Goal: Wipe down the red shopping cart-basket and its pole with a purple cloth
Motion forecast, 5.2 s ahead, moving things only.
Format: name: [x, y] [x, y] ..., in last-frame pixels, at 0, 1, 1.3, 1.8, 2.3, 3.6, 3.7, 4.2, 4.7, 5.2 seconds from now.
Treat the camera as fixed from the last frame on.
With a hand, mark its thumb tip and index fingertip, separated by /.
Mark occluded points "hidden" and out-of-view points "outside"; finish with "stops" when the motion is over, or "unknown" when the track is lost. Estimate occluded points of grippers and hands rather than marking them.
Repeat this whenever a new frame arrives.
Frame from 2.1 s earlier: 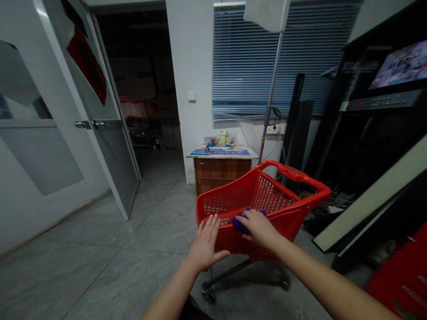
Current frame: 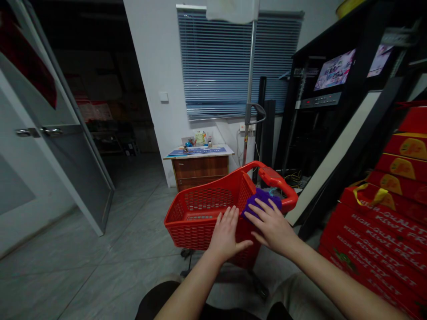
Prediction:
red shopping cart with flag pole: [223, 216] [222, 216] [225, 213] [235, 222] [238, 227] [242, 234] [242, 232] [240, 225] [238, 217] [240, 213]
purple cloth: [262, 204] [272, 201] [252, 208] [275, 203] [267, 220] [279, 210] [278, 208] [274, 185] [270, 192] [259, 176]
left hand: [253, 244]/[240, 210] [248, 249]/[240, 210] [252, 249]/[239, 212] [296, 272]/[267, 219] [282, 303]/[265, 236] [233, 235]/[231, 207] [234, 236]/[231, 208] [235, 244]/[231, 211] [233, 197]/[232, 180] [236, 194]/[233, 178]
right hand: [257, 229]/[246, 213] [273, 217]/[261, 202] [258, 225]/[241, 214] [275, 215]/[262, 208] [276, 241]/[257, 228] [294, 222]/[273, 214] [292, 221]/[273, 215] [282, 194]/[266, 188] [281, 201]/[264, 194] [248, 188]/[247, 172]

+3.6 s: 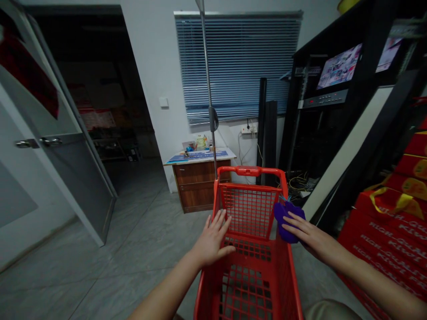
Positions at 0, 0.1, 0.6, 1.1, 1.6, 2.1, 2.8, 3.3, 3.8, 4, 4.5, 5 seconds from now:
red shopping cart with flag pole: [248, 251] [248, 250] [246, 240] [242, 230] [245, 224] [238, 224] [235, 223] [236, 224] [236, 227] stops
purple cloth: [288, 220] [287, 219] [281, 192] [277, 200] [264, 182] [259, 179] [249, 181] [240, 184] [239, 185] [249, 185] [238, 186] [247, 185]
left hand: [238, 252]/[234, 219] [239, 254]/[234, 220] [240, 265]/[235, 224] [237, 206]/[235, 187] [239, 203]/[236, 184] [237, 205]/[232, 185] [234, 208]/[228, 187] [235, 208]/[230, 187] [236, 209]/[230, 186] [236, 211]/[229, 187] [237, 211]/[229, 188] [225, 209]/[217, 187]
right hand: [306, 235]/[282, 226] [305, 233]/[282, 227] [291, 202]/[272, 195] [290, 211]/[271, 202] [253, 195]/[251, 178] [244, 182]/[244, 183] [239, 189]/[236, 183] [242, 192]/[236, 184] [236, 193]/[231, 185] [246, 192]/[240, 185] [238, 194]/[231, 186] [240, 191]/[237, 185]

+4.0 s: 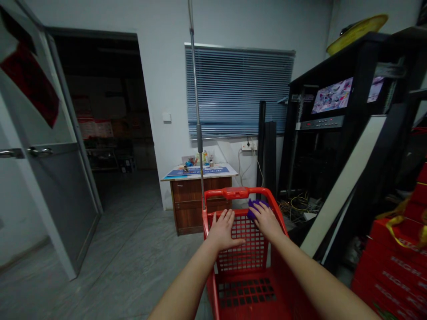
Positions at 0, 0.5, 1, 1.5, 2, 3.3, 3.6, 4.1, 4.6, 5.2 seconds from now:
red shopping cart with flag pole: [247, 267] [249, 267] [250, 267] [249, 264] [247, 261] [242, 255] [242, 255] [240, 253] [247, 260] [250, 268]
purple cloth: [257, 209] [245, 210] [255, 209] [244, 208] [224, 208] [227, 211] [240, 207] [225, 207] [232, 210] [224, 192]
left hand: [246, 242]/[236, 212] [247, 242]/[236, 212] [233, 239]/[223, 211] unknown
right hand: [255, 217]/[248, 208] [246, 220]/[238, 210] [248, 216]/[244, 209] [242, 216]/[237, 207] [219, 222]/[215, 210] [227, 217]/[221, 210] [240, 214]/[235, 207] [226, 213]/[221, 206] [233, 219]/[226, 211] [222, 203]/[218, 195]

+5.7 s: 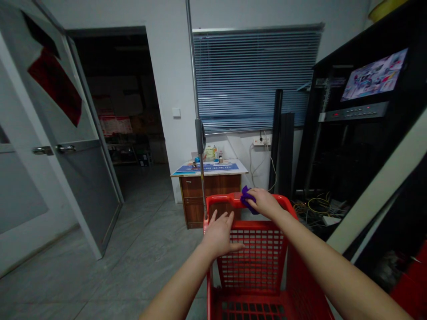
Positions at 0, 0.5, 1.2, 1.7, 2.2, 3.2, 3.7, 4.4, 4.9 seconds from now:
red shopping cart with flag pole: [255, 274] [253, 261] [253, 259] [253, 258] [252, 257] [252, 258] [252, 258] [251, 259] [254, 255]
purple cloth: [250, 199] [246, 195] [256, 194] [261, 192] [263, 183] [253, 189] [245, 194] [238, 190] [232, 191]
left hand: [246, 245]/[237, 212] [248, 217]/[236, 191] [246, 217]/[234, 191] unknown
right hand: [247, 198]/[246, 196] [242, 196]/[241, 193] [258, 203]/[249, 193] [266, 201]/[252, 192] [261, 192]/[258, 181] [247, 195]/[247, 187] [241, 203]/[236, 196] [233, 200]/[232, 190] [229, 194]/[229, 189]

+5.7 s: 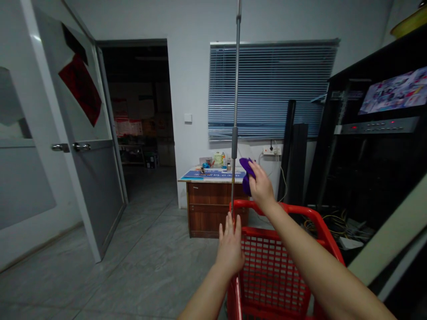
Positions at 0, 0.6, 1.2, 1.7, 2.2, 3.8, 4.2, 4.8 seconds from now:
red shopping cart with flag pole: [280, 279] [284, 283] [289, 294] [286, 318] [276, 315] outside outside outside
purple cloth: [248, 176] [232, 198] [231, 204] [230, 240] [213, 246] [220, 277] [227, 297] outside
left hand: [236, 256]/[238, 217] [243, 260]/[244, 223] [243, 273]/[232, 233] [236, 290]/[219, 245] outside/[209, 279] outside/[247, 315] outside/[259, 309] [236, 310]/[235, 275]
right hand: [249, 178]/[246, 163] [229, 207]/[223, 195] [229, 214]/[224, 205] [224, 258]/[217, 245] [215, 265]/[206, 241] [217, 301]/[212, 293] outside/[220, 319] outside

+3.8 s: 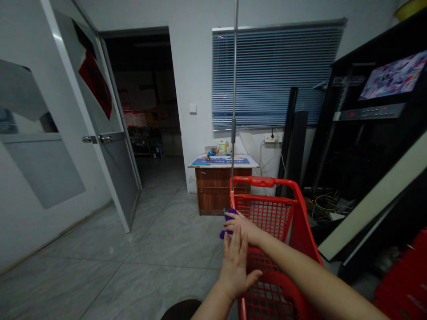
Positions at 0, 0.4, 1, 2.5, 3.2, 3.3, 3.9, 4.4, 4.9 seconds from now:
red shopping cart with flag pole: [270, 256] [276, 267] [277, 258] [251, 251] [243, 243] [242, 243] [239, 245] stops
purple cloth: [228, 224] [233, 234] [258, 276] [250, 274] [258, 247] [258, 247] [266, 248] [245, 244] [278, 255]
left hand: [263, 273]/[246, 235] [268, 268]/[253, 232] [239, 239]/[239, 222] [228, 243]/[222, 229] [236, 245]/[229, 230] [237, 246]/[231, 231] [236, 246]/[232, 234] [232, 243]/[230, 234] [243, 255]/[236, 233]
right hand: [227, 236]/[223, 233] [234, 250]/[229, 245] [264, 299]/[248, 293] [242, 298]/[231, 275] [256, 256]/[250, 238] [258, 257]/[250, 241] [268, 256]/[258, 241] [241, 252]/[240, 237] [282, 258]/[273, 245]

